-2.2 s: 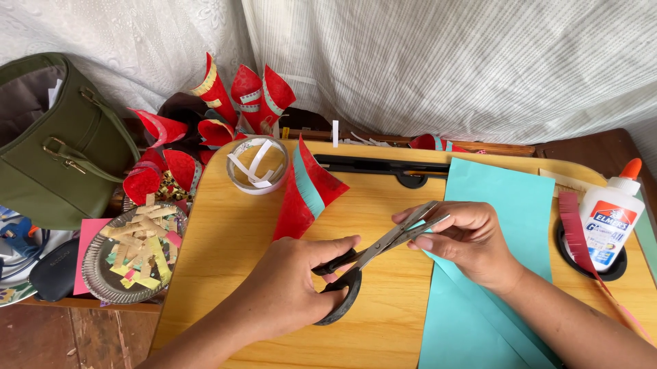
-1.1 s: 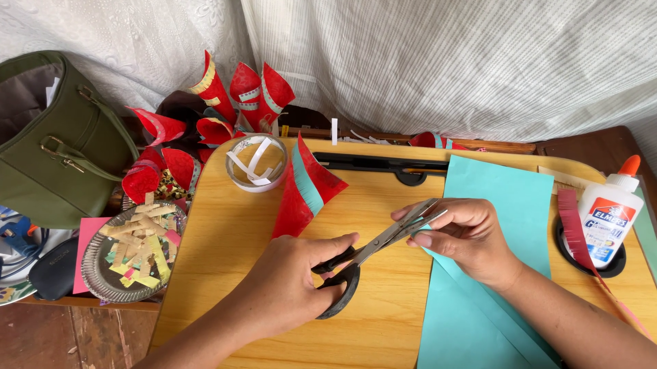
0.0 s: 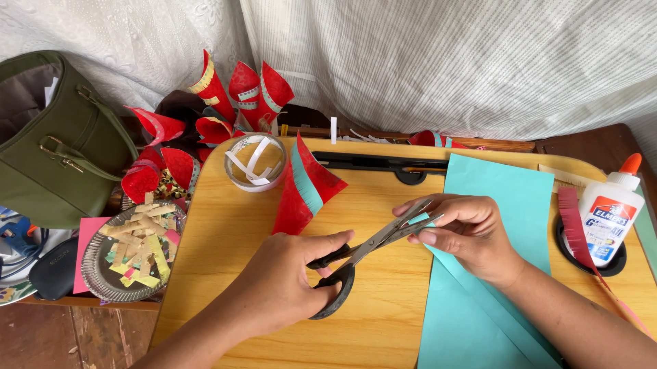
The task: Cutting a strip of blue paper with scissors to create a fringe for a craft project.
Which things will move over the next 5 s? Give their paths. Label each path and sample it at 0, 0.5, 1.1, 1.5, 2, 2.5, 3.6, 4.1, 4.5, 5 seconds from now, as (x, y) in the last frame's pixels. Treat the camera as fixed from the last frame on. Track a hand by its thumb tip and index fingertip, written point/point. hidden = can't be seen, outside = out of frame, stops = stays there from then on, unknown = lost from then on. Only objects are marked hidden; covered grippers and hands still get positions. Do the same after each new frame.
blue paper strip: (471, 286) (469, 286) (468, 286) (468, 286) (471, 286) (470, 287) (470, 287) (471, 288) (469, 289) (488, 289)
left hand: (347, 284)/(352, 235) (345, 287)/(355, 239) (343, 284)/(355, 239) (342, 283)/(354, 240) (344, 286)/(352, 239) (342, 285)/(351, 239) (341, 285)/(349, 236) (338, 287)/(347, 237) (343, 283)/(352, 232) (373, 294)/(365, 251)
right hand: (426, 236)/(432, 231) (422, 240)/(426, 234) (421, 241)/(429, 233) (421, 241)/(430, 231) (419, 239)/(419, 240) (417, 242)/(425, 239) (416, 240)/(423, 241) (422, 238)/(426, 233) (421, 234)/(424, 232) (450, 218)/(444, 220)

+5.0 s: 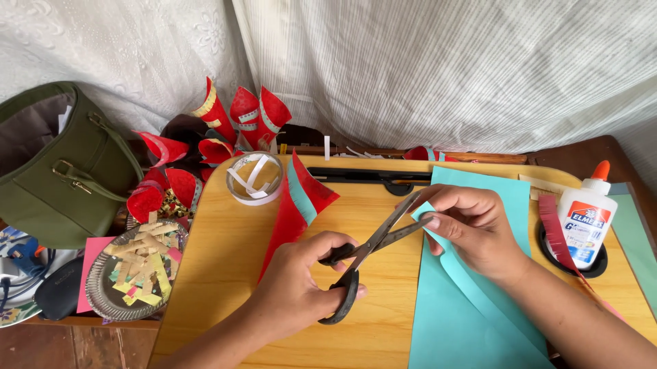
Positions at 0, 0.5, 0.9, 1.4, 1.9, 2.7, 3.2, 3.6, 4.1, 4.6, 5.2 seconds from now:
black-handled scissors: (370, 246) (368, 201) (363, 176) (367, 175) (397, 207) (400, 229) stops
blue paper strip: (465, 283) (476, 293) (411, 219) (453, 208) (498, 207) (486, 211) (486, 212) (490, 215) (489, 216) (486, 215) (482, 216)
left hand: (363, 293)/(355, 254) (389, 242)/(373, 210) (383, 209)/(369, 182) (395, 213)/(378, 185) (417, 255)/(392, 202) (405, 269)/(390, 217) (406, 267)/(393, 217) (407, 267)/(394, 217) (408, 269)/(393, 218) (407, 268)/(394, 217) (405, 263)/(399, 214)
right hand: (429, 220)/(424, 223) (405, 245)/(402, 251) (440, 240)/(450, 234) (420, 225)/(400, 229) (443, 205)/(436, 210) (428, 209)/(419, 192) (428, 212)/(417, 202) (422, 212)/(426, 197) (421, 212)/(424, 195) (423, 214)/(420, 198) (417, 218)/(415, 202)

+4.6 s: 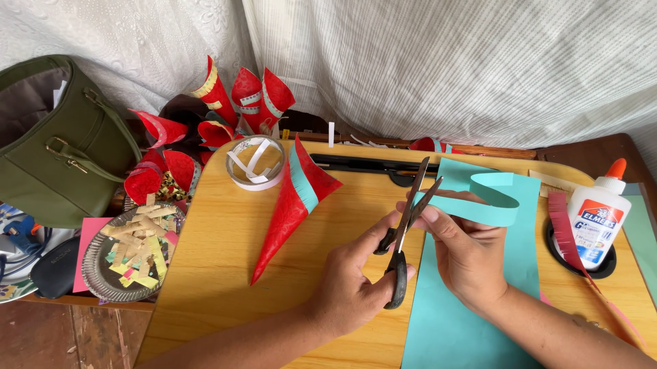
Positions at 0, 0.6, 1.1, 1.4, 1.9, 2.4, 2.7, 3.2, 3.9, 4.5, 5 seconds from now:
right hand: (429, 213)/(427, 196) (423, 216)/(421, 199) (423, 216)/(421, 196) (424, 217)/(421, 198) (433, 210)/(427, 213) (438, 209)/(432, 188) (435, 209)/(429, 194) (437, 211)/(428, 206) (434, 210)/(434, 196) (443, 204)/(437, 185) (438, 207)/(434, 189)

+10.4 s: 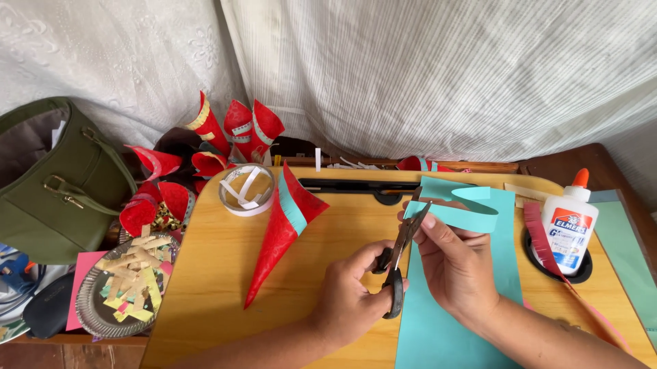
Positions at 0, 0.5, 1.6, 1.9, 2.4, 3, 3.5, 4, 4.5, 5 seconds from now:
black-handled scissors: (399, 246) (397, 244) (395, 228) stops
blue paper strip: (480, 222) (476, 222) (485, 198) (491, 201) (496, 207) (495, 208) (493, 211) stops
left hand: (405, 284)/(398, 252) (403, 282)/(393, 233) (406, 271)/(391, 215) (406, 274)/(389, 216) (402, 274)/(385, 217) (399, 272)/(377, 215) (403, 276)/(384, 218) stops
right hand: (428, 219)/(423, 209) (421, 220)/(417, 206) (423, 202)/(414, 191) (426, 203)/(415, 194) (423, 207)/(412, 210) (424, 206)/(406, 207) (423, 209)/(422, 187) (421, 209)/(410, 199) (420, 209)/(419, 188) (419, 211)/(415, 192)

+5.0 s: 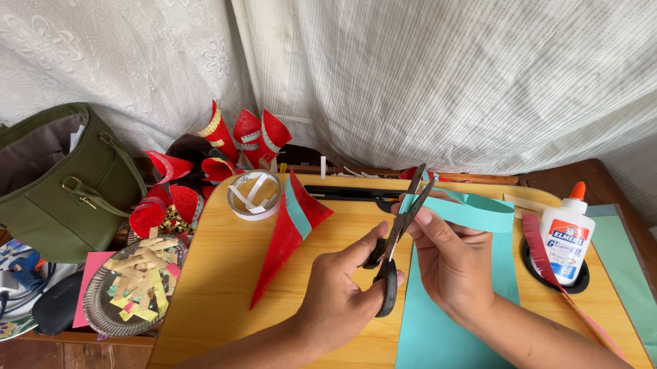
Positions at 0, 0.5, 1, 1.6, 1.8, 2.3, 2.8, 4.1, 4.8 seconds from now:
right hand: (422, 216)/(418, 198) (423, 214)/(420, 198) (426, 212)/(422, 195) (424, 212)/(418, 210) (428, 213)/(423, 203) (428, 209)/(424, 212) (427, 211)/(422, 216) (425, 209)/(420, 214) (426, 209)/(425, 204)

